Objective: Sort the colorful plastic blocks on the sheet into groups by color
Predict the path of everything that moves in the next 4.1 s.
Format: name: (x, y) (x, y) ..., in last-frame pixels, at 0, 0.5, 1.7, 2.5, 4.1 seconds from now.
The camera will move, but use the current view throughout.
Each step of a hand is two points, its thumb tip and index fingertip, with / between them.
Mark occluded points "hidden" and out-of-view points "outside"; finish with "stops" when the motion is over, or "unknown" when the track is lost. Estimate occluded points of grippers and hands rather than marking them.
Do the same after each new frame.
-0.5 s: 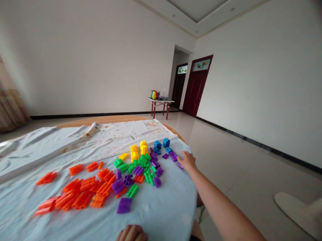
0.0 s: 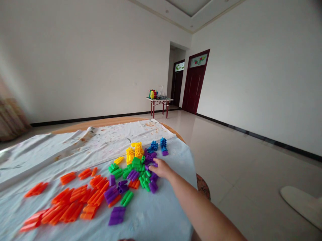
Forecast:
orange plastic blocks: (75, 199) (75, 199) (75, 199) (75, 199) outside
green plastic blocks: (135, 173) hidden (122, 195) (122, 195) (12, 228)
purple plastic blocks: (147, 169) hidden (132, 191) (123, 195) (55, 209)
blue plastic blocks: (158, 145) (158, 145) (96, 166) (49, 184) (49, 184)
right hand: (151, 166)/(152, 161) (174, 151)/(175, 147) (176, 154)/(177, 149) stops

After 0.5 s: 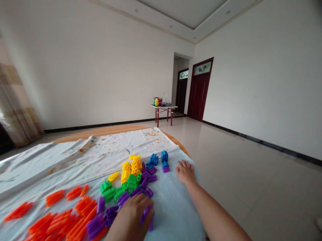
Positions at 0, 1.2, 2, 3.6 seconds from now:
orange plastic blocks: (63, 220) (63, 220) (63, 220) outside
green plastic blocks: hidden (113, 221) (113, 221) outside
purple plastic blocks: hidden (125, 217) (115, 220) (36, 236)
blue plastic blocks: (158, 160) (85, 184) (15, 217) (15, 217)

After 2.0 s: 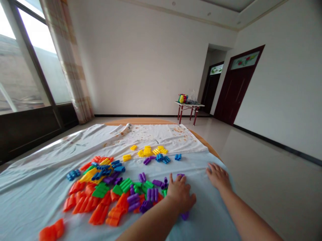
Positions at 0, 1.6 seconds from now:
orange plastic blocks: (93, 203) (42, 219)
green plastic blocks: (123, 187) (77, 190)
purple plastic blocks: (148, 195) (100, 186)
left hand: (198, 197)/(191, 189) (112, 210)/(118, 194)

